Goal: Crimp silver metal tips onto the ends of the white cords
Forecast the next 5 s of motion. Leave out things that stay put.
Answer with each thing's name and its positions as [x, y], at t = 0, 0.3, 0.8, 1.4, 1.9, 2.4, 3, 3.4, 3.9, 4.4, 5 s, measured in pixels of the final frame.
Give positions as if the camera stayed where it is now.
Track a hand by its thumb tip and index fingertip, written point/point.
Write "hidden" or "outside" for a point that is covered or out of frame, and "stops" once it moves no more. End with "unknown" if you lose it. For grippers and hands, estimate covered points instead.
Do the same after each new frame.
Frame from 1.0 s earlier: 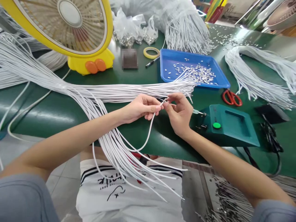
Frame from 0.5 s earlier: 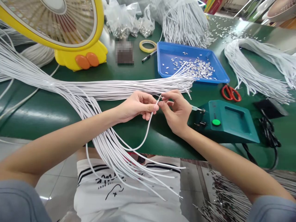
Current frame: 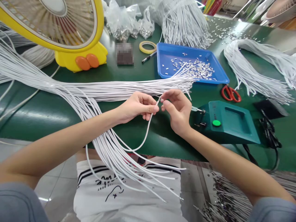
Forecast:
left hand: [164, 110]/[157, 110] [164, 116]/[157, 112] [166, 116]/[155, 111] [165, 114]/[156, 111] [167, 116]/[159, 112] [165, 111]/[158, 110] [164, 110]/[158, 109] [164, 111]/[157, 108] [164, 108]/[157, 107] [165, 107]/[159, 112] [165, 111]/[156, 111]
right hand: [163, 101]/[165, 97] [161, 101]/[165, 91] [157, 101]/[163, 92] [161, 102]/[163, 93] [159, 102]/[163, 94] [166, 100]/[166, 92] [158, 102]/[161, 93] [159, 101]/[163, 90] stops

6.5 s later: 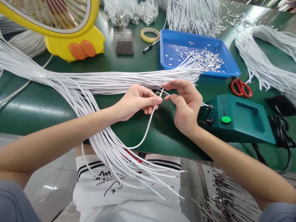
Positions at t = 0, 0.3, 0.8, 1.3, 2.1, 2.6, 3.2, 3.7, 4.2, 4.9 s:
single white cord: [146, 133] [146, 134] [146, 133] [145, 134] [144, 136] [148, 134] [144, 132] [156, 128] [159, 126] [155, 128]
left hand: [169, 103]/[159, 107] [167, 98]/[158, 104] [169, 105]/[160, 106] [164, 99]/[158, 105] [164, 92]/[157, 98] [161, 98]/[160, 103] [158, 90]/[159, 91] [182, 102]/[189, 92] [183, 106]/[185, 98] [180, 104]/[183, 97]
right hand: [170, 94]/[168, 85] [172, 91]/[169, 85] [161, 92]/[167, 83] [160, 93]/[167, 85] [162, 92]/[158, 82] [162, 92]/[159, 97] [178, 82]/[172, 79] [195, 108]/[198, 104] [196, 106]/[200, 109] [212, 91]/[205, 99]

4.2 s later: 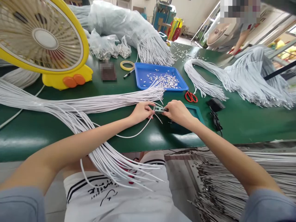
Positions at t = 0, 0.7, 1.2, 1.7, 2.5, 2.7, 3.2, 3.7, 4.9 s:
single white cord: [141, 131] [138, 133] [152, 154] hidden hidden hidden hidden [136, 147] [132, 131]
left hand: [155, 113]/[156, 107] [153, 112]/[154, 107] [175, 147]/[181, 140] [178, 215]/[170, 200] [110, 109]/[111, 107] [106, 110]/[109, 111] unknown
right hand: [163, 112]/[166, 114] [169, 102]/[168, 107] [167, 102]/[160, 106] [130, 120]/[128, 124] [127, 123]/[128, 127] [128, 125]/[129, 129] [125, 130]/[130, 132] [130, 119]/[134, 122] [143, 100]/[142, 92]

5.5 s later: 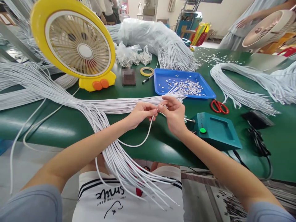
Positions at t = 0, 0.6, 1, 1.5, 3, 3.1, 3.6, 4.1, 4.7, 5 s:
left hand: [162, 111]/[158, 114] [161, 108]/[156, 115] [159, 107]/[158, 111] [160, 110]/[157, 111] [162, 111]/[156, 111] [162, 113]/[156, 112] [162, 112]/[156, 112] [161, 111]/[155, 112] [162, 110]/[156, 111] [157, 105]/[154, 107]
right hand: [156, 107]/[161, 99] [156, 106]/[160, 97] [163, 99]/[167, 94] [157, 105]/[157, 101] [159, 104]/[162, 99] [159, 104]/[162, 99] [158, 104]/[161, 99] [162, 104]/[160, 100] [157, 107]/[159, 101] [158, 108]/[159, 101]

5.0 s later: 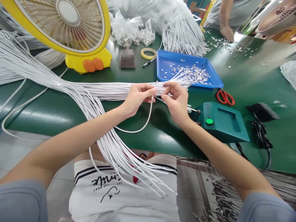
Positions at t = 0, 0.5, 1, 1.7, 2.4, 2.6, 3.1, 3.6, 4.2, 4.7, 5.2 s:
single white cord: [146, 125] [146, 127] [146, 128] [147, 128] [147, 128] [147, 128] [147, 128] [147, 128] [145, 126] [147, 126] [140, 118]
left hand: [163, 91]/[158, 93] [167, 94]/[159, 99] [168, 97]/[161, 101] [168, 96]/[163, 100] [167, 94]/[161, 99] [167, 93]/[161, 99] [169, 98]/[162, 102] [168, 95]/[163, 98] [169, 98]/[161, 98] [168, 96]/[161, 98] [153, 94]/[158, 96]
right hand: [163, 95]/[164, 87] [165, 87]/[166, 81] [162, 88]/[164, 81] [169, 90]/[166, 82] [171, 93]/[164, 83] [173, 89]/[167, 83] [163, 89]/[166, 80] [168, 88]/[165, 84] [160, 89]/[163, 96] [162, 91]/[162, 95] [159, 95]/[162, 100]

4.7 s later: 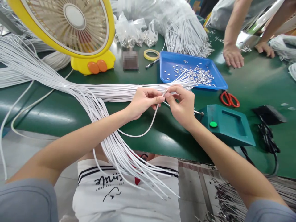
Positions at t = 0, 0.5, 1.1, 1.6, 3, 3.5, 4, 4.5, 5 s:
single white cord: [149, 128] [143, 120] [148, 129] [146, 126] [154, 128] [155, 126] [153, 126] [153, 127] [156, 125]
left hand: [172, 98]/[164, 100] [156, 96]/[161, 98] [162, 93]/[162, 95] [162, 97]/[161, 100] [180, 111]/[181, 103] [188, 104]/[181, 102] [189, 104]/[177, 104] [189, 102]/[179, 104] [191, 100]/[179, 104]
right hand: [165, 93]/[165, 97] [163, 97]/[165, 102] [166, 91]/[162, 86] [164, 97]/[166, 101] [191, 112]/[192, 115] [193, 100]/[189, 96] [185, 96]/[182, 90] [192, 96]/[180, 94] [194, 97]/[184, 88]

